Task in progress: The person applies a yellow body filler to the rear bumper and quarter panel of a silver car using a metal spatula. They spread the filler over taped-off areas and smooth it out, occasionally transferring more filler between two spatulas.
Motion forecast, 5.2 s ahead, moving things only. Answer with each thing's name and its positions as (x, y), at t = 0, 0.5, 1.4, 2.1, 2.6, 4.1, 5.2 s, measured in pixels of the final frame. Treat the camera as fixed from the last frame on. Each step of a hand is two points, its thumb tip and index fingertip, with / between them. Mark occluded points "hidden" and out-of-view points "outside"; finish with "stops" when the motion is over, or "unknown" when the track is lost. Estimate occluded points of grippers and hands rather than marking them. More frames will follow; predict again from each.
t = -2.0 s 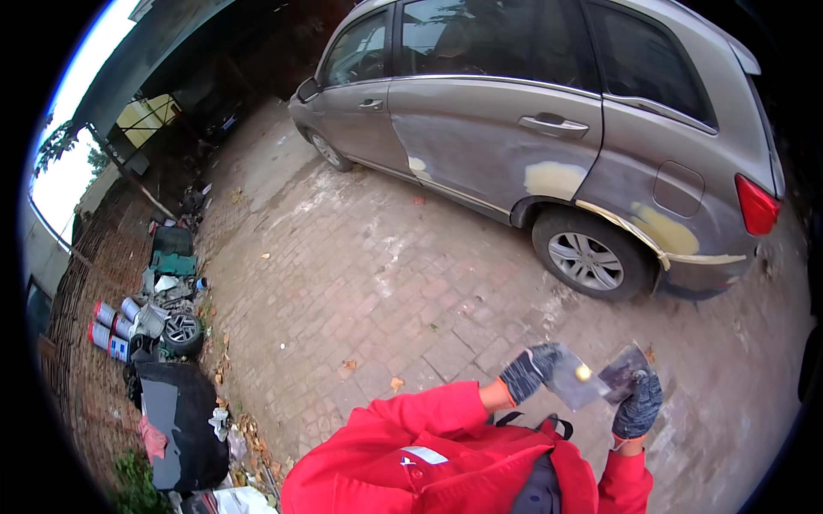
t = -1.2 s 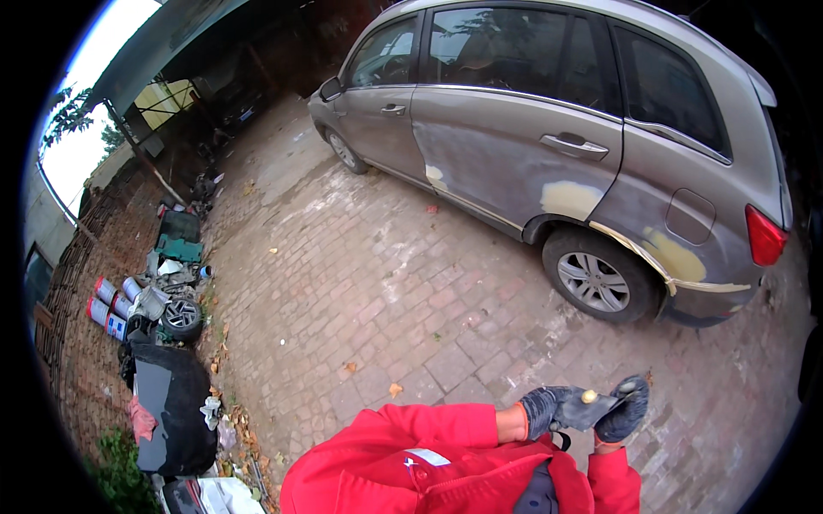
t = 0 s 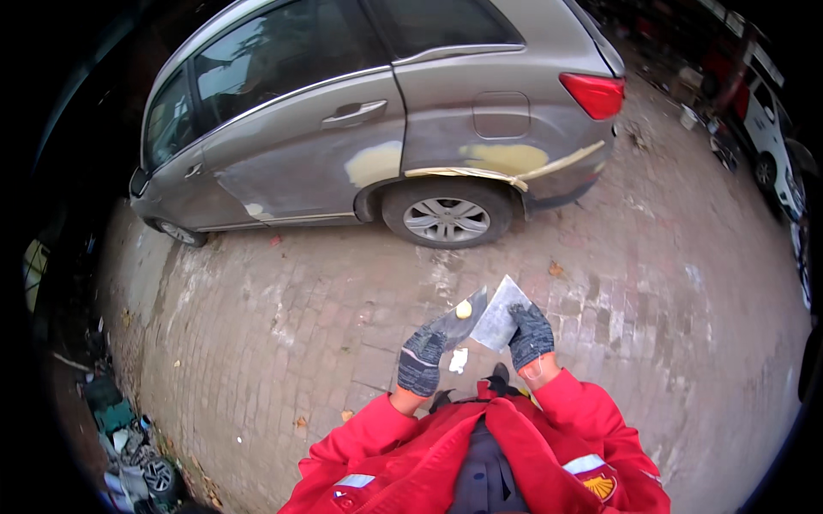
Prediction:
metal spatula with yellow filler dab: (460, 320) (482, 337) (474, 349) (399, 310) (419, 295) (433, 210) (385, 231)
plain metal spatula: (502, 314) (498, 317) (500, 322) (492, 328) (535, 235) (481, 189) (433, 247)
left hand: (442, 347)/(450, 326) (468, 348)/(475, 334) (442, 331)/(449, 328) (379, 307)/(388, 301) (400, 285)/(409, 283) (415, 204)/(425, 202) (369, 227)/(377, 223)
right hand: (514, 315)/(515, 304) (503, 317)/(501, 312) (511, 339)/(506, 324) (500, 323)/(496, 315) (540, 235)/(540, 228) (482, 184)/(479, 186) (444, 232)/(439, 224)

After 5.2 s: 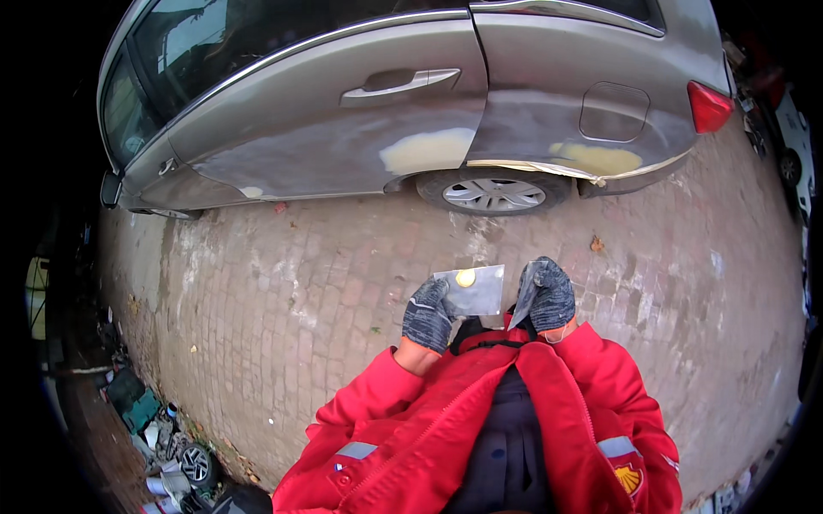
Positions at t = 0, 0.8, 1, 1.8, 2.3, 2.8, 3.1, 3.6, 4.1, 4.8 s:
metal spatula with yellow filler dab: (469, 292) (452, 315) (449, 314) (432, 322) (425, 320) (434, 321) (434, 322) (433, 321) (437, 318) (398, 344)
plain metal spatula: (523, 298) (493, 147) (437, 193) (438, 192) (410, 198) (496, 165) (475, 220) (476, 236) (486, 235) (416, 303)
left hand: (445, 285)/(455, 277) (429, 316)/(439, 313) (427, 316)/(437, 314) (415, 323)/(423, 322) (405, 319)/(414, 317) (412, 320)/(421, 318) (413, 321)/(421, 319) (412, 318)/(421, 317) (416, 315)/(425, 314) (387, 350)/(388, 345)
right hand: (538, 279)/(531, 266) (478, 116)/(474, 93) (436, 182)/(427, 161) (440, 183)/(435, 174) (418, 188)/(413, 176) (509, 148)/(494, 135) (486, 207)/(483, 206) (481, 227)/(482, 230) (485, 232)/(486, 237) (411, 284)/(409, 284)

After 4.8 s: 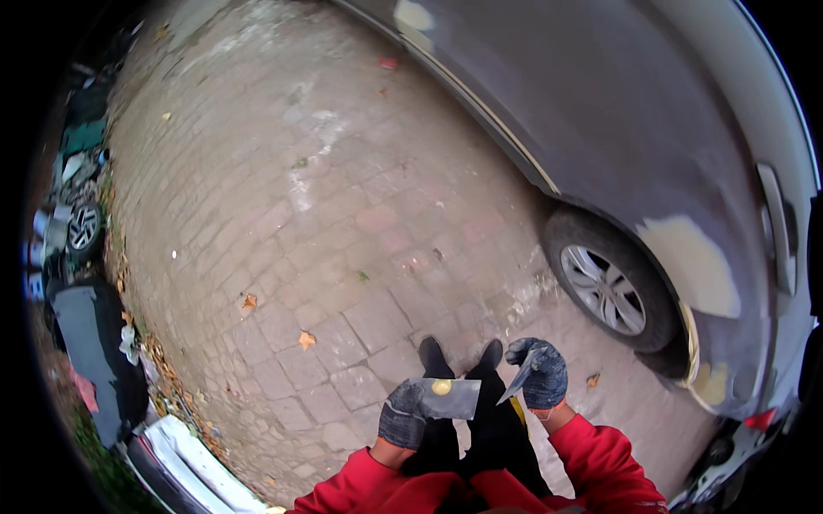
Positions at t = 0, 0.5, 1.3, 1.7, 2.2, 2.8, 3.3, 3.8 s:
metal spatula with yellow filler dab: (445, 398) (332, 312) (279, 136) (388, 404) outside outside (678, 482) (705, 458)
plain metal spatula: (517, 379) (408, 266) (330, 182) (425, 429) outside outside (656, 490) (697, 463)
left hand: (421, 391)/(427, 385) (305, 306)/(318, 302) (252, 151)/(276, 137) (322, 375)/(374, 402) outside outside (687, 474)/(684, 475) (711, 452)/(709, 451)
right hand: (537, 357)/(522, 343) (420, 243)/(408, 235) (357, 185)/(363, 170) (445, 439)/(458, 421) outside outside (655, 496)/(657, 490) (696, 468)/(696, 464)

